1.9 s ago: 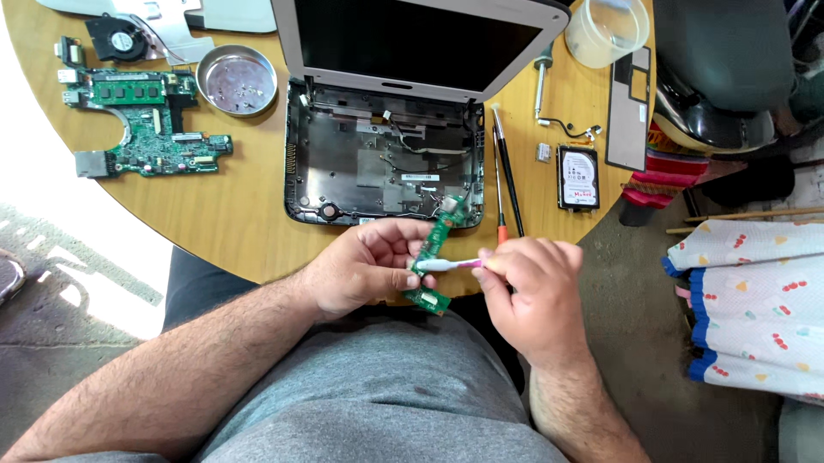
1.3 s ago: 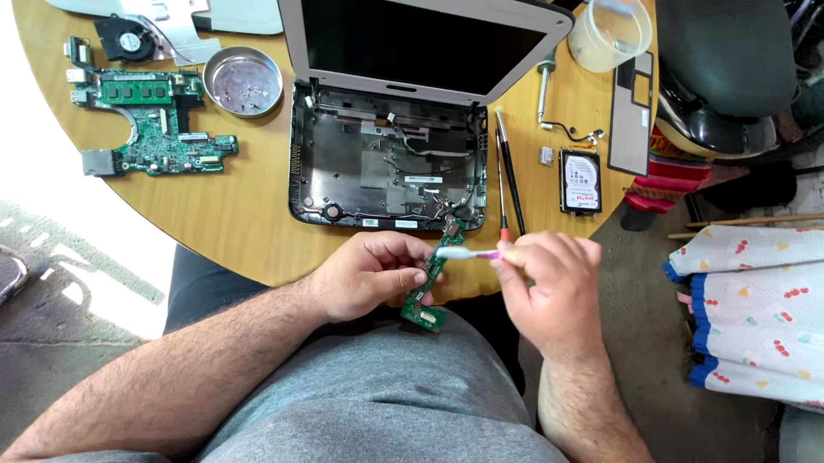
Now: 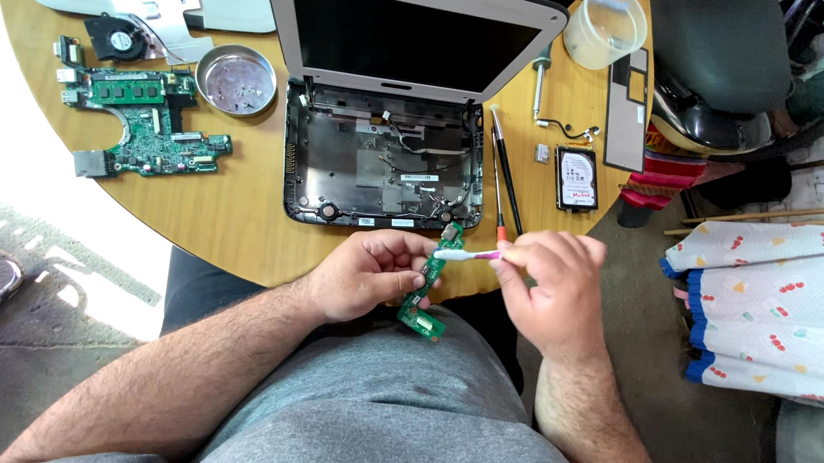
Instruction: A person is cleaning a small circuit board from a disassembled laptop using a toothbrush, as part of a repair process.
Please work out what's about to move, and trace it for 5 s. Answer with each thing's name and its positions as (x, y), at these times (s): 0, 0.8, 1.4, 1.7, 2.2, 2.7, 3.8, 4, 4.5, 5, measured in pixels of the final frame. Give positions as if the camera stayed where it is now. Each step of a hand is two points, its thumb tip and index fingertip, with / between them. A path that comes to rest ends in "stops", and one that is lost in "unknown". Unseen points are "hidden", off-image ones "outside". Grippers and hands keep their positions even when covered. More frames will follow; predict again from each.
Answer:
small green L-shaped circuit board: (429, 279) (424, 281) (420, 295) (423, 294) (423, 300) (421, 299) (420, 301) (420, 296) (415, 285) (420, 290)
left hand: (424, 282)/(439, 265) (428, 284)/(427, 271) (422, 295)/(443, 261) (422, 294)/(440, 243) (423, 288)/(440, 256) (424, 286)/(436, 257) (423, 291)/(437, 262) (425, 288)/(437, 257) (419, 291)/(434, 240) (427, 296)/(439, 244)

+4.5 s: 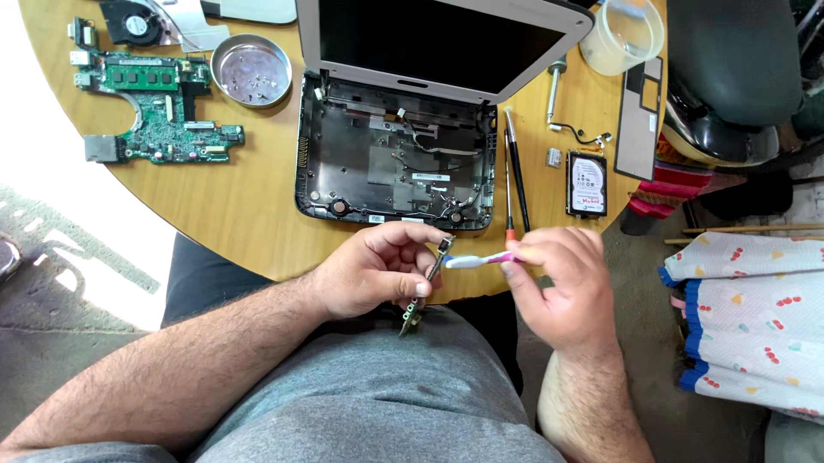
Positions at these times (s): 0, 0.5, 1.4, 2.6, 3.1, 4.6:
right hand: (502, 260)/(506, 257) (500, 263)/(503, 258) (497, 261)/(508, 257) (493, 267)/(499, 265) (508, 258)/(513, 264) (498, 267)/(501, 278)

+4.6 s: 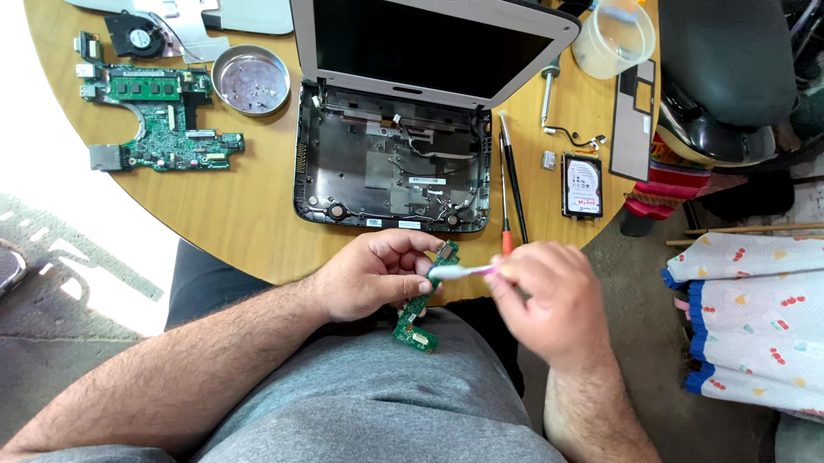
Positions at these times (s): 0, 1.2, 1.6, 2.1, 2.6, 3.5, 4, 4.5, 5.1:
small green L-shaped circuit board: (424, 293) (418, 303) (418, 304) (432, 284) (430, 274) (434, 266) (433, 271) (434, 269) (437, 261)
pink and white toothbrush: (492, 270) (506, 250) (483, 263) (498, 250) (482, 263) (476, 271) (487, 257) (494, 259) (494, 261)
left hand: (426, 285)/(443, 250) (427, 289)/(448, 262) (427, 291)/(449, 262) (423, 293)/(445, 243) (426, 296)/(443, 251) (429, 289)/(444, 244) (427, 288)/(442, 244) (427, 293)/(444, 248) (421, 297)/(444, 234)
right hand: (494, 267)/(497, 279) (505, 242)/(515, 249) (486, 255)/(498, 271) (497, 249)/(502, 258) (482, 261)/(491, 269) (478, 270)/(486, 277) (490, 260)/(496, 266) (489, 267)/(496, 277) (487, 271)/(495, 277)

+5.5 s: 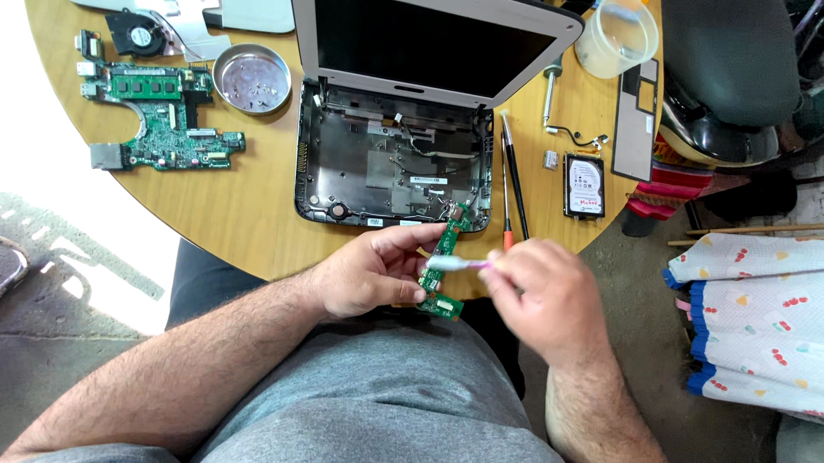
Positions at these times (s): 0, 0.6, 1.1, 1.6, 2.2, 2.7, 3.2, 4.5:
small green L-shaped circuit board: (439, 260) (439, 258) (438, 256) (435, 255) (420, 238) (409, 236) (408, 236) (421, 246)
pink and white toothbrush: (487, 265) (491, 262) (489, 271) (472, 282) (483, 283) (489, 274) (478, 281) (525, 272)
left hand: (424, 298)/(446, 230) (426, 300)/(447, 227) (420, 299)/(445, 225) (422, 269)/(442, 225) (421, 256)/(430, 221) (415, 255)/(418, 225) (412, 253)/(416, 221) (424, 267)/(435, 239)
right hand: (492, 265)/(493, 273) (493, 264)/(493, 271) (483, 277)/(486, 286) (473, 280)/(483, 284) (483, 287)/(485, 282) (481, 282)/(487, 282) (474, 282)/(480, 288) (503, 277)/(515, 259)

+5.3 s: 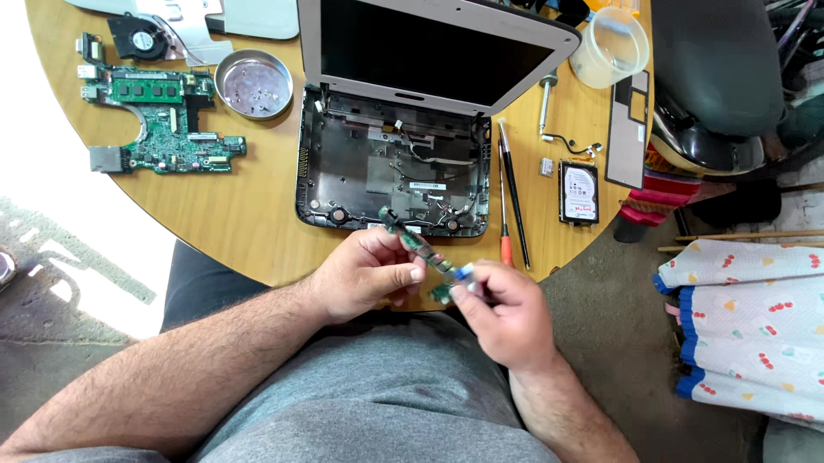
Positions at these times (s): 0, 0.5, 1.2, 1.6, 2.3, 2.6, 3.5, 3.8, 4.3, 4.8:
small green L-shaped circuit board: (424, 252) (417, 252) (403, 253) (396, 242) (434, 254) (506, 236) (491, 156) (490, 165) (480, 185) (477, 194)
pink and white toothbrush: (479, 288) (481, 281) (490, 270) (479, 295) (506, 271) (604, 242) (558, 209) (558, 234) (542, 222) (511, 208)
left hand: (422, 275)/(423, 261) (425, 283)/(440, 251) (427, 273)/(434, 249) (418, 262)/(423, 236) (469, 270)/(464, 231) (507, 179)/(533, 180) (487, 168)/(499, 145) (482, 169)/(486, 165) (487, 187)/(490, 163) (488, 197)/(497, 169)
right hand: (447, 294)/(451, 293) (449, 287)/(452, 261) (463, 281)/(461, 257) (482, 303)/(481, 285) (475, 285)/(486, 260) (570, 241)/(573, 217) (566, 218)/(569, 186) (562, 245)/(573, 223) (539, 236)/(547, 214) (515, 230)/(518, 204)

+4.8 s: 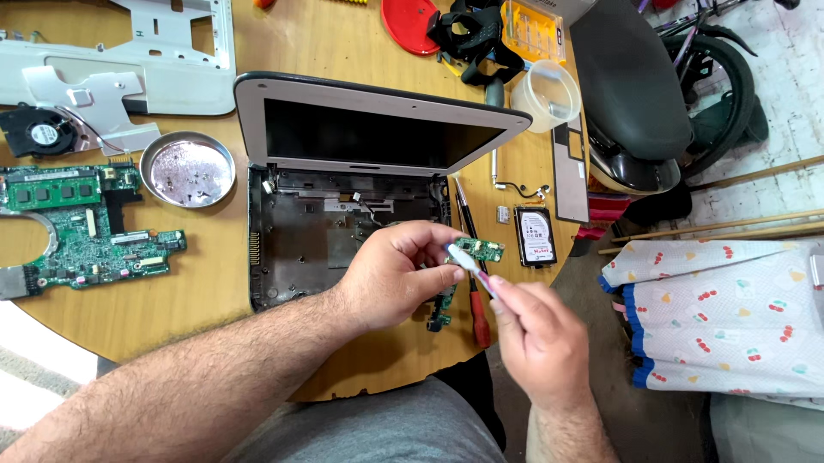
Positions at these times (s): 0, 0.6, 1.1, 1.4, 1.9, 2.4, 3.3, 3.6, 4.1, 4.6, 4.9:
left hand: (464, 275)/(470, 246) (465, 274)/(465, 254) (461, 269)/(454, 251) (462, 271)/(457, 253) (464, 277)/(456, 262) (463, 275)/(453, 258) (466, 285)/(446, 270) (464, 285)/(445, 269) (461, 277)/(448, 260) (462, 280)/(460, 265) (464, 278)/(467, 267)
right hand: (493, 304)/(495, 281) (499, 305)/(499, 283) (505, 303)/(507, 281) (502, 303)/(506, 281) (492, 307)/(497, 286) (500, 306)/(503, 286) (488, 306)/(493, 286) (492, 305)/(494, 284) (492, 308)/(493, 286) (498, 315)/(500, 294) (505, 317)/(505, 295)

